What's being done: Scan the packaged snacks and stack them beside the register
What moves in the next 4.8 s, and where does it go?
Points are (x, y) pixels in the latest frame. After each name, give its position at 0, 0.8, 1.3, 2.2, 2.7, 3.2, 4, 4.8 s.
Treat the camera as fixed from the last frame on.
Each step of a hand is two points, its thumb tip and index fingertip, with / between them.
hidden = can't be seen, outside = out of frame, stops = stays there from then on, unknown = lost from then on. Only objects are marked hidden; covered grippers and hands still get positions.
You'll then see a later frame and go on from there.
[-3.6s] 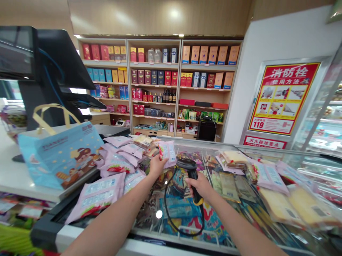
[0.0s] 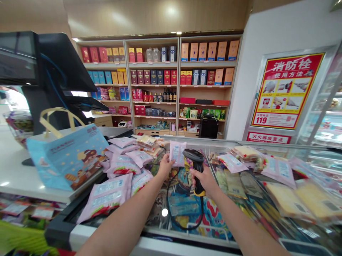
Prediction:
black and yellow barcode scanner: (197, 165) (196, 165) (224, 159) (239, 164) (208, 160) (206, 165) (203, 170) (212, 161)
pink snack packet: (177, 153) (178, 154) (201, 154) (256, 177) stops
pink snack packet: (140, 158) (140, 158) (140, 158) (140, 158) (142, 159) (171, 150) (179, 152) (186, 154)
left hand: (177, 160)/(173, 157) (177, 161)/(173, 157) (200, 156)/(197, 155) (207, 163)/(206, 160) (144, 156)/(142, 151) (172, 151)/(169, 150) (179, 157)/(176, 155) (185, 156)/(183, 155)
right hand: (188, 169)/(194, 169) (188, 170)/(192, 169) (217, 161)/(219, 161) (230, 165)/(232, 166) (200, 161)/(205, 164) (198, 169)/(203, 173) (196, 175)/(198, 175) (205, 164)/(207, 165)

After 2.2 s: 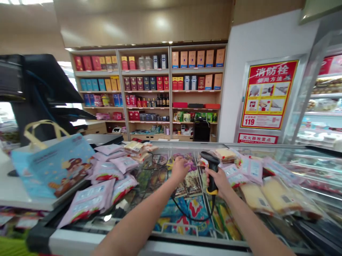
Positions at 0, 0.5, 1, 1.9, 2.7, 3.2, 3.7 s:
black and yellow barcode scanner: (212, 167) (186, 164) (184, 169) (182, 174) (190, 165) (224, 163) (232, 170)
pink snack packet: (125, 164) (127, 166) (154, 156) (163, 158) (170, 159) (218, 149) (232, 156)
left hand: (188, 167)/(188, 164) (130, 163)/(128, 158) (157, 156)/(154, 156) (163, 162)/(162, 160) (170, 161)/(169, 160) (216, 155)/(215, 155) (224, 159)/(223, 158)
right hand: (204, 169)/(208, 169) (178, 166)/(184, 168) (177, 173)/(182, 177) (175, 179)/(178, 179) (182, 168)/(186, 169) (214, 161)/(218, 164) (221, 169)/(225, 171)

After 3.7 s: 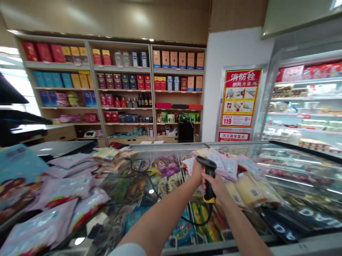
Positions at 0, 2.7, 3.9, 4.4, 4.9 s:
black and yellow barcode scanner: (209, 172) (155, 185) (174, 171) (213, 166) (223, 169)
pink snack packet: (209, 157) (216, 164) stops
pink snack packet: (65, 190) hidden (157, 159) (191, 156) (222, 154)
right hand: (199, 173)/(203, 174) (148, 193)/(154, 194) (165, 174)/(170, 176) (204, 165)/(208, 168) (213, 167)/(217, 169)

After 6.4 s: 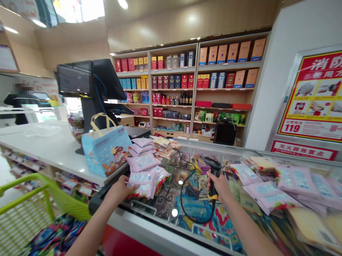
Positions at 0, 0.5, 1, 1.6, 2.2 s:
black and yellow barcode scanner: (215, 171) (213, 169) (211, 169) (206, 174) (206, 175)
pink snack packet: (142, 183) (181, 167) (185, 155) stops
left hand: (135, 186)/(129, 183) (175, 168)/(181, 155) (182, 163)/(181, 161) (183, 159)/(182, 160) (184, 159)/(183, 161)
right hand: (205, 172)/(210, 173) (204, 172)/(209, 172) (203, 172)/(209, 174) (199, 179)/(202, 178) (199, 179)/(202, 180)

